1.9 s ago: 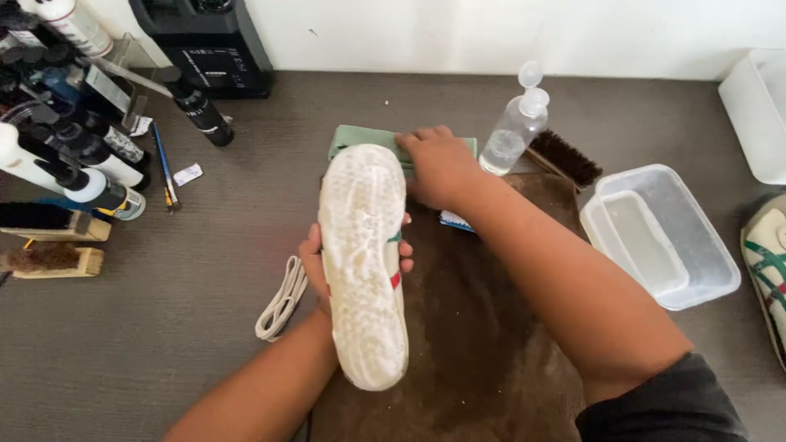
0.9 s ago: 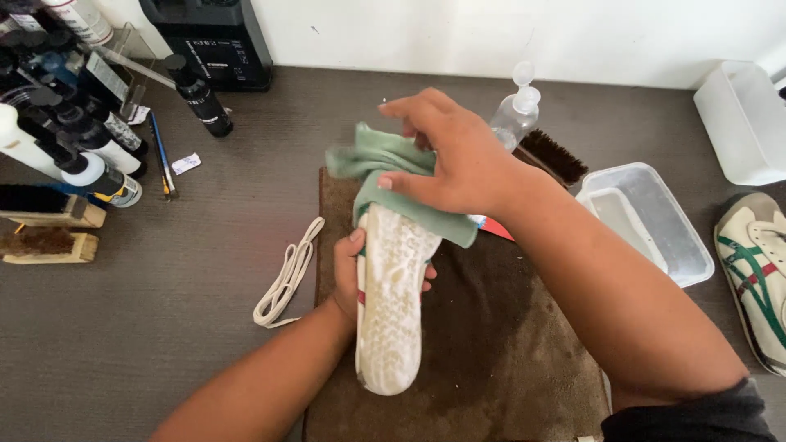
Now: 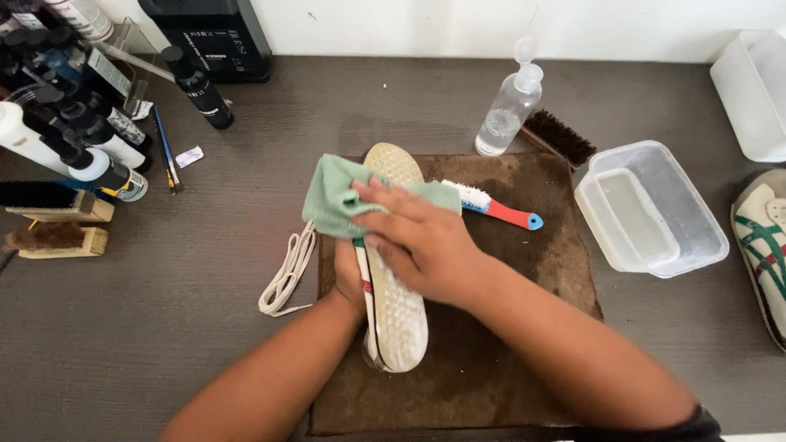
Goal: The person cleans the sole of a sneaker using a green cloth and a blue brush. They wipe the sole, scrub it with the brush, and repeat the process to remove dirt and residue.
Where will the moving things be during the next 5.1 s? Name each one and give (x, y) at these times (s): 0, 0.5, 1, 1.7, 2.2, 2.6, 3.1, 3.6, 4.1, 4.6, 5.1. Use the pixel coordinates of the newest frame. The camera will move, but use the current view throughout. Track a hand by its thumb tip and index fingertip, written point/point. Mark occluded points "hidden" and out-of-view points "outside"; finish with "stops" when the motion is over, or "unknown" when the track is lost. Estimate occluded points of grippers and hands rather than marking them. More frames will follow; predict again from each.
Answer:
white sneaker with green and red stripes and tan sole: (391, 273) (391, 250) (394, 256) (391, 248) (392, 248) (388, 246) (408, 259) (411, 271) (422, 283) stops
green cloth: (352, 200) (376, 289) (395, 347) (536, 328) (486, 297) (464, 306) (535, 235) (448, 260) (506, 177) (461, 213) (460, 176)
left hand: (374, 219)/(378, 196) (407, 237)/(350, 219) (352, 214)/(414, 216) (346, 208)/(411, 202) (347, 206)/(411, 204) (342, 199)/(403, 199) (375, 195)/(432, 197) (394, 215)/(420, 203) (401, 223)/(443, 225) (405, 227)/(439, 223) (406, 225)/(435, 224)
right hand: (365, 239)/(350, 224) (404, 331)/(378, 326) (429, 397)/(407, 386) (560, 317)/(534, 287) (491, 301)/(487, 258) (463, 329)/(451, 292) (526, 260)/(571, 197) (456, 283)/(449, 247) (529, 195)/(525, 152) (511, 235)/(460, 204) (485, 200)/(465, 167)

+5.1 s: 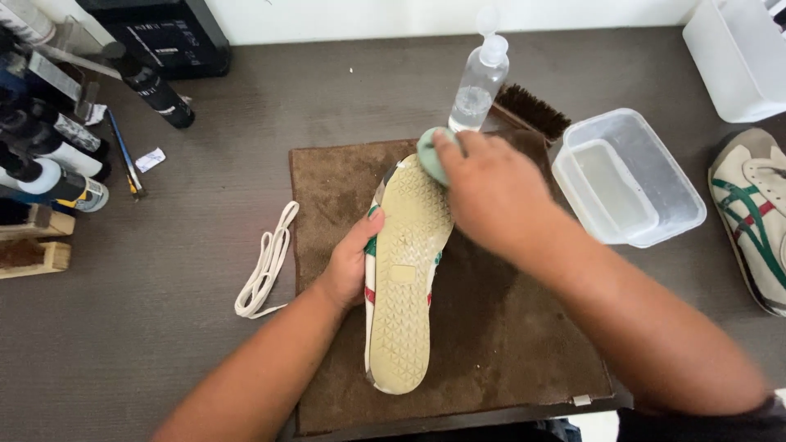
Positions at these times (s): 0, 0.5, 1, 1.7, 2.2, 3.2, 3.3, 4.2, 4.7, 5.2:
green cloth: (435, 155) (446, 225) (388, 198) (425, 172) (464, 152) (408, 267) (401, 334) (439, 235) (435, 247) (448, 228)
left hand: (383, 210)/(413, 206) (380, 205)/(418, 204) (361, 209)/(392, 215) (366, 199)/(414, 204) (367, 196)/(420, 207) (365, 200)/(421, 213) (367, 200)/(428, 219) (367, 198)/(422, 203) (362, 195)/(423, 194) (363, 196)/(411, 193)
right hand: (462, 178)/(439, 146) (475, 241)/(427, 200) (419, 222)/(385, 197) (465, 200)/(422, 167) (504, 183)/(466, 135) (421, 322)/(397, 296) (430, 376)/(395, 357) (449, 257)/(434, 240) (420, 285)/(433, 194) (466, 239)/(449, 194)

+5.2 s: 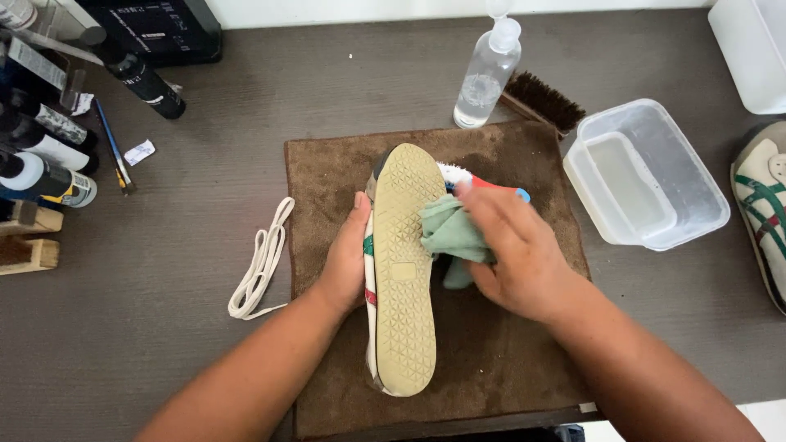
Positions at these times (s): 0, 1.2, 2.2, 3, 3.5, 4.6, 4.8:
green cloth: (452, 231) (412, 257) (420, 243) (413, 292) (416, 281) (458, 226) (457, 207)
left hand: (362, 194)/(412, 190) (365, 200)/(410, 204) (359, 202)/(419, 209) (349, 196)/(416, 208) (346, 192)/(400, 186) (355, 191)/(413, 187) (360, 192)/(421, 190)
right hand: (471, 242)/(453, 195) (408, 316)/(377, 304) (440, 283)/(416, 270) (440, 353)/(406, 342) (420, 309)/(411, 314) (490, 225)/(468, 201) (477, 221)/(478, 183)

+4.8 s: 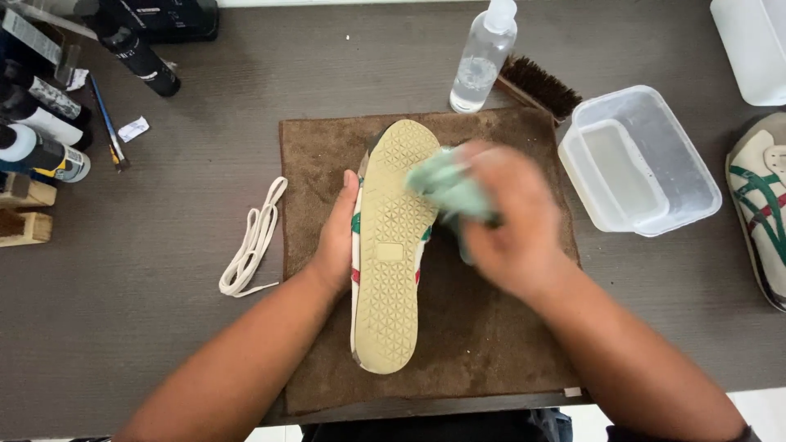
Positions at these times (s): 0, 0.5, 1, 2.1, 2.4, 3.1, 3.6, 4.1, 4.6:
white sneaker with green and red stripes and tan sole: (389, 247) (395, 253) (392, 253) (399, 263) (387, 259) (404, 302) (418, 286) stops
green cloth: (451, 190) (441, 206) (445, 266) (332, 147) stops
blue brush with red handle: (465, 167) (465, 167) (465, 167) (465, 167) (465, 167) (464, 164) (489, 192) (481, 239) (474, 287)
left hand: (353, 172)/(415, 173) (358, 182)/(414, 186) (357, 176)/(427, 178) (384, 178)/(411, 182) (374, 173)/(408, 186) (390, 214)/(418, 226) (405, 222)/(434, 181) (422, 228)/(437, 192) (424, 229)/(440, 190)
right hand: (468, 202)/(469, 162) (460, 208)/(429, 190) (474, 267)/(469, 219) (298, 117)/(276, 73) (452, 111)/(449, 93) (481, 181)/(477, 167) (502, 210)/(486, 187) (483, 202)/(498, 208) (470, 265)/(478, 254)

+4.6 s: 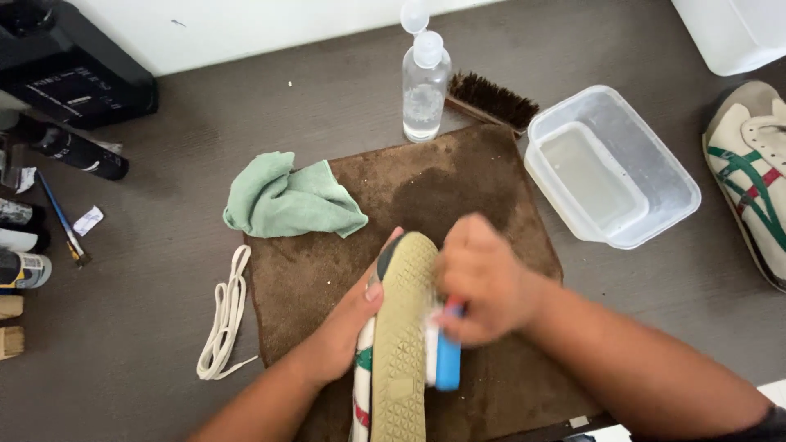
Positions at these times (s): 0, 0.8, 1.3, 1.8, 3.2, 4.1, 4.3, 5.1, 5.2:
white sneaker with green and red stripes and tan sole: (395, 350) (392, 339) (388, 333) (386, 333) (396, 336) stops
blue brush with red handle: (448, 338) (454, 262) (442, 319) (460, 256) (448, 277) (454, 246) (450, 273) (452, 280) (453, 302)
left hand: (385, 288)/(402, 233) (374, 275)/(402, 228) (370, 278)/(399, 229) (362, 279)/(394, 225) (377, 288)/(405, 232) (384, 291)/(410, 234) (385, 289)/(409, 233) (379, 293)/(408, 234) (379, 292)/(406, 233)
right hand: (437, 321)/(449, 299) (444, 225)/(471, 225) (432, 300)/(444, 279) (459, 218)/(478, 228) (435, 243)/(457, 238) (445, 201)/(467, 214) (445, 218)/(457, 236) (457, 222)/(445, 240) (441, 251)/(434, 258)

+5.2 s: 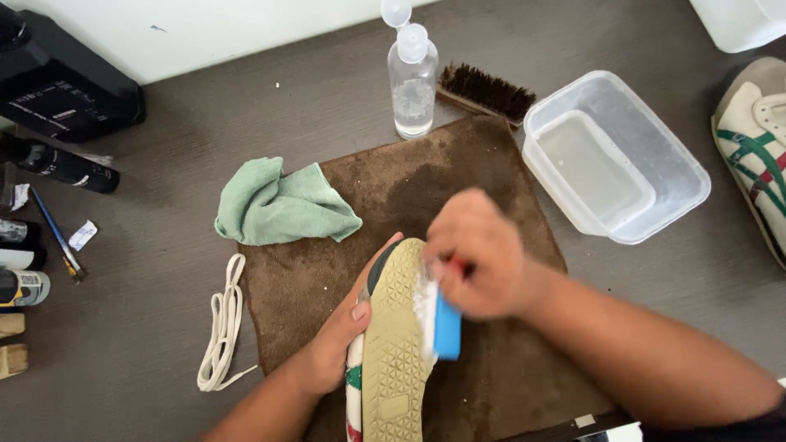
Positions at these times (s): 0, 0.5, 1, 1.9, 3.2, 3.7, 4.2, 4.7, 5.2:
white sneaker with green and red stripes and tan sole: (392, 351) (395, 354) (401, 356) (405, 360) (405, 363) (406, 362) (409, 362) (405, 367) (409, 361)
blue brush with red handle: (447, 313) (456, 250) (450, 269) (441, 306) (447, 294) (441, 295) (449, 263) (430, 324) (442, 265)
left hand: (369, 305)/(400, 239) (372, 311)/(407, 239) (383, 312)/(411, 243) (386, 309)/(415, 250) (385, 313)/(415, 247) (388, 311)/(415, 250) (390, 311)/(417, 248) (389, 309)/(426, 252) (384, 306)/(417, 251)
right hand: (433, 260)/(427, 267) (459, 201)/(462, 203) (446, 216)/(464, 234) (430, 260)/(442, 262) (444, 244)/(445, 250) (432, 251)/(443, 249) (441, 217)/(457, 226) (411, 281)/(434, 278) (437, 208)/(452, 231)

